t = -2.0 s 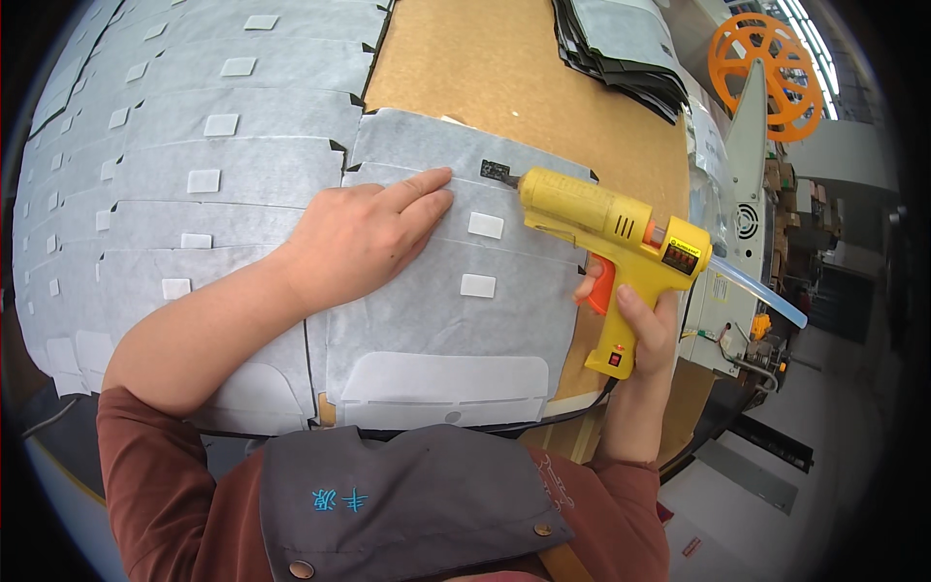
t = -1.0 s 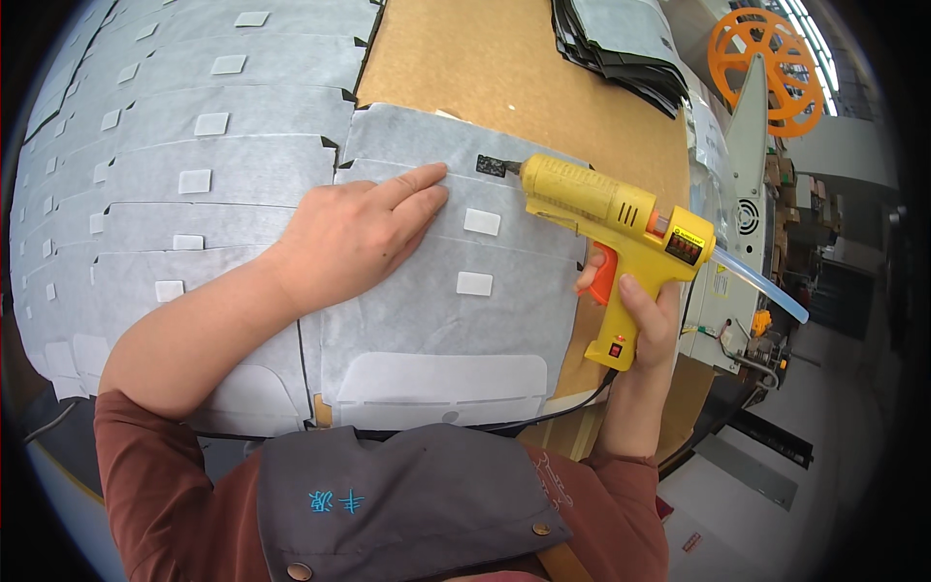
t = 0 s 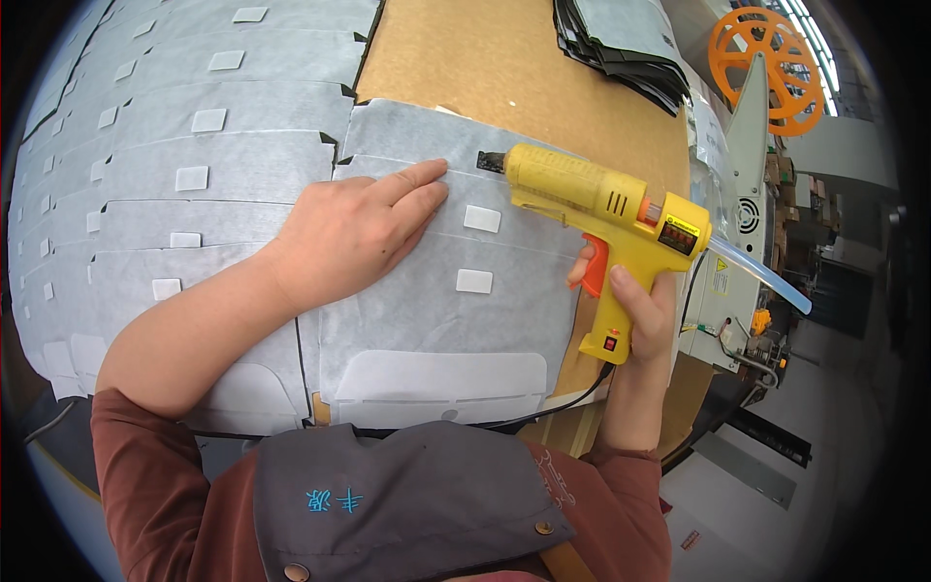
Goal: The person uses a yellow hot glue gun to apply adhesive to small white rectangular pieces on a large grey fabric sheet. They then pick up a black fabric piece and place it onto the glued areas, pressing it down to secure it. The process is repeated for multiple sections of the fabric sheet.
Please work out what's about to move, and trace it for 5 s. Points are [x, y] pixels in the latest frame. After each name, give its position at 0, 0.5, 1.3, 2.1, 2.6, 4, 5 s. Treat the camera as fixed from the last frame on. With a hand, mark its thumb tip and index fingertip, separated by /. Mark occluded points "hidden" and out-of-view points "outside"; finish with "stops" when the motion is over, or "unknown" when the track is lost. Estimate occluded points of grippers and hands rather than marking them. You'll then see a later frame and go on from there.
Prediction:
yellow hot glue gun: [624, 227] [638, 238] [613, 229] [627, 244] [621, 241] [625, 235] [606, 232]

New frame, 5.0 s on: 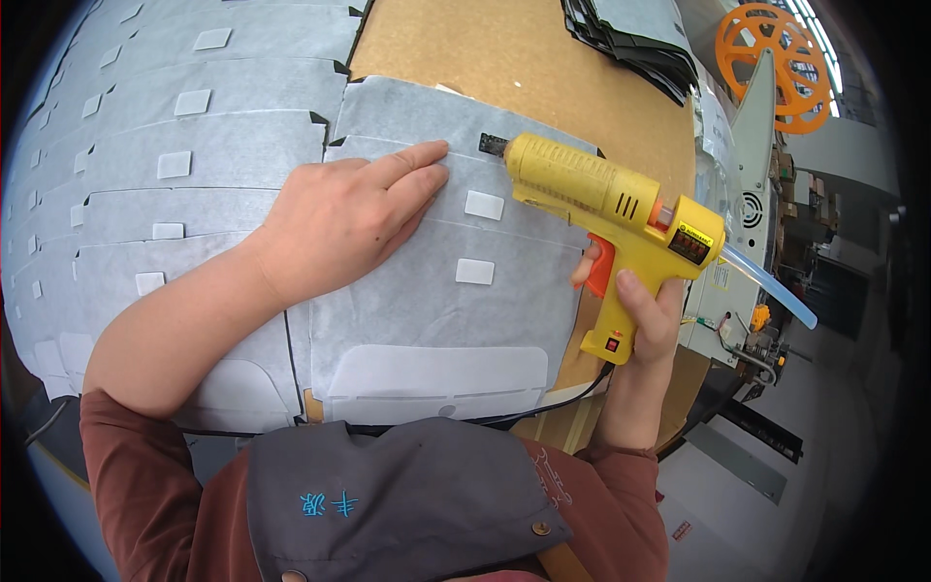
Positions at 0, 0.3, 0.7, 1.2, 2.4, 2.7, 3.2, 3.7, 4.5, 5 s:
yellow hot glue gun: [631, 228] [635, 233] [639, 236] [644, 229] [664, 265] [688, 318] stops
small white rectangular tab: hidden hidden hidden hidden hidden [386, 311] [403, 401] [419, 404] [441, 393] [444, 395]
small white rectangular tab: hidden hidden hidden hidden hidden [346, 319] [378, 377] [384, 400] [399, 407] [414, 409]
right hand: [623, 278]/[614, 216] [624, 281]/[618, 224] [627, 282]/[622, 223] [636, 274]/[621, 224] [658, 287]/[659, 303] [656, 322]/[665, 325] [434, 412]/[462, 397] [451, 396]/[459, 391] [472, 385]/[490, 372] [457, 397]/[472, 404]

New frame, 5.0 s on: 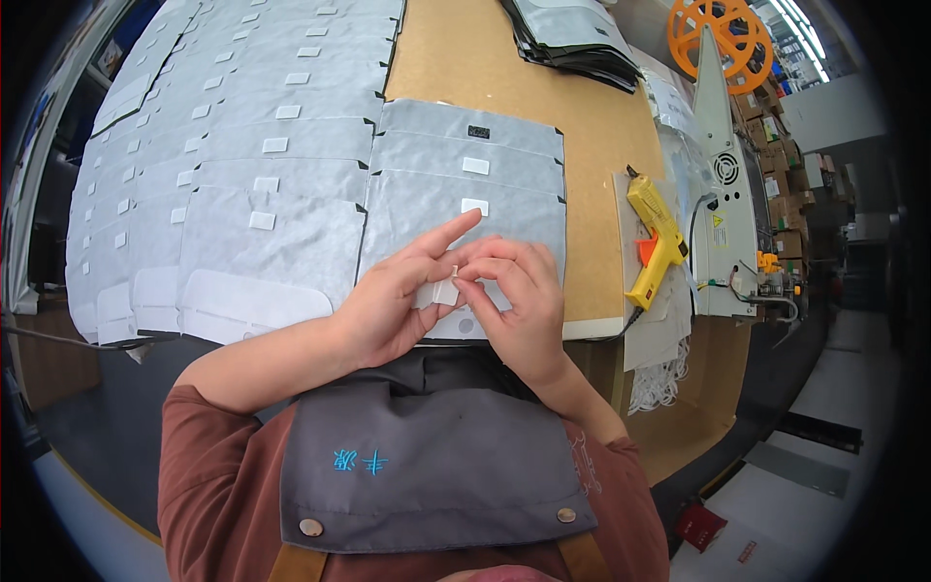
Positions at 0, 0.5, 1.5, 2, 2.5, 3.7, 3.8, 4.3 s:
small white rectangular tab: [454, 276] [471, 289] [474, 273] [490, 214] [474, 128] [478, 130] [478, 132] [471, 129]
small white rectangular tab: [432, 294] [434, 304] [445, 269] [451, 251] hidden hidden hidden hidden
left hand: [446, 274]/[471, 221] [459, 270]/[484, 267] [463, 291]/[454, 281] [437, 254]/[426, 255] [445, 131]/[443, 120] [448, 146]/[471, 135] stops
right hand: [464, 282]/[473, 273] [488, 290]/[496, 280] [485, 290]/[481, 273] [504, 223]/[509, 221] [484, 130]/[495, 136] [515, 168]/[491, 140] [515, 170]/[490, 142] [513, 161]/[492, 134]

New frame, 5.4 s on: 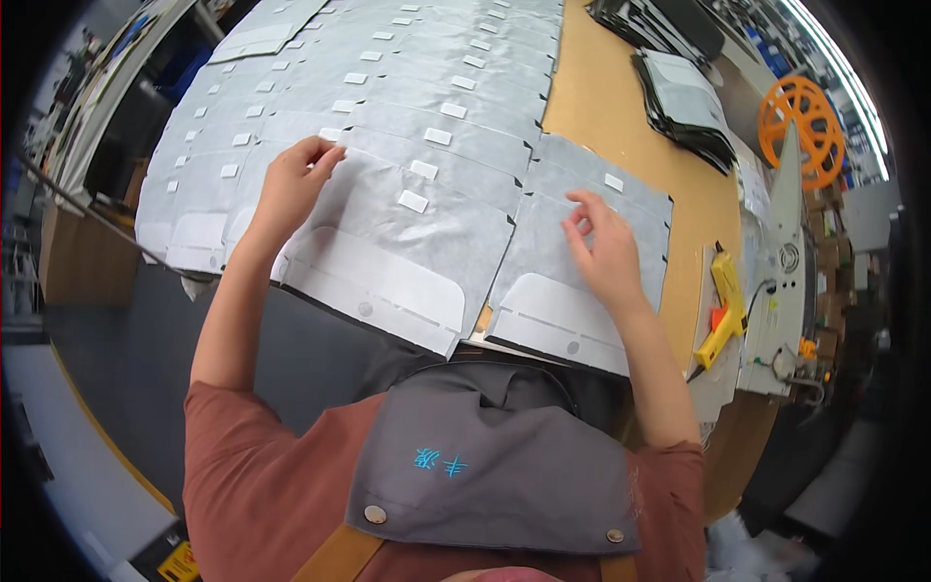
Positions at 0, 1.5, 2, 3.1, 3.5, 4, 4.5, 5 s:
bunch of overlapping grey fabric panels: [579, 250] [579, 250] [579, 250] [579, 250] [586, 256] [594, 251] [589, 265] [453, 125]
small white rectangular tab: [614, 182] [614, 182] [614, 182] [614, 182] [614, 182] [627, 184] [611, 194] [524, 31]
left hand: [340, 152]/[341, 157] [396, 156]/[401, 151] [577, 210]/[573, 205] [561, 213]/[560, 204] [556, 201]/[555, 187] [548, 182]/[522, 200] [546, 237]/[531, 226] [403, 71]/[400, 45]
right hand: [570, 227]/[571, 201] [597, 244]/[595, 231] [630, 157]/[642, 137] [619, 159]/[634, 149] [623, 204]/[635, 191] [654, 206]/[652, 196] [666, 262]/[683, 218] [600, 146]/[592, 115]

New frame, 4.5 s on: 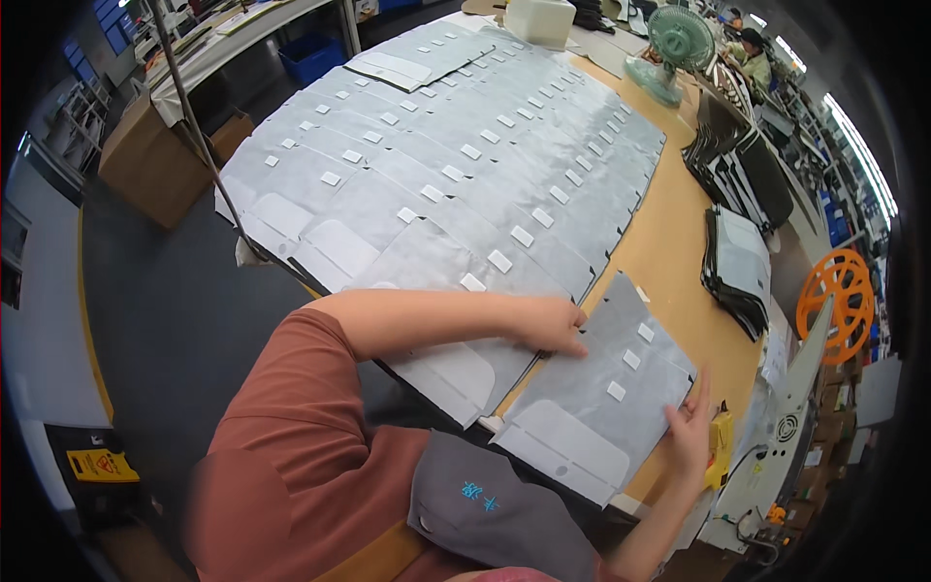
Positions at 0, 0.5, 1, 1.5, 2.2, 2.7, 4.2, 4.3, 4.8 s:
bunch of overlapping grey fabric panels: [605, 390] [545, 238] [362, 89] [366, 77] [407, 73] stops
small white rectangular tab: [646, 333] [628, 172] [419, 64] [400, 59] hidden hidden hidden hidden hidden
left hand: [579, 354]/[569, 340] [518, 168]/[522, 141] [344, 67]/[351, 50] [334, 60]/[338, 52] [395, 47]/[405, 47] [533, 254]/[567, 257] [516, 390]/[547, 392] [519, 387]/[550, 390] [512, 372]/[541, 375]
right hand: [673, 406]/[701, 371] [652, 291]/[655, 261] [431, 116]/[431, 100] [437, 128]/[435, 102] [543, 262]/[536, 242] [687, 438]/[707, 430] [738, 388]/[763, 381] [745, 336]/[766, 323] [706, 291]/[726, 257]

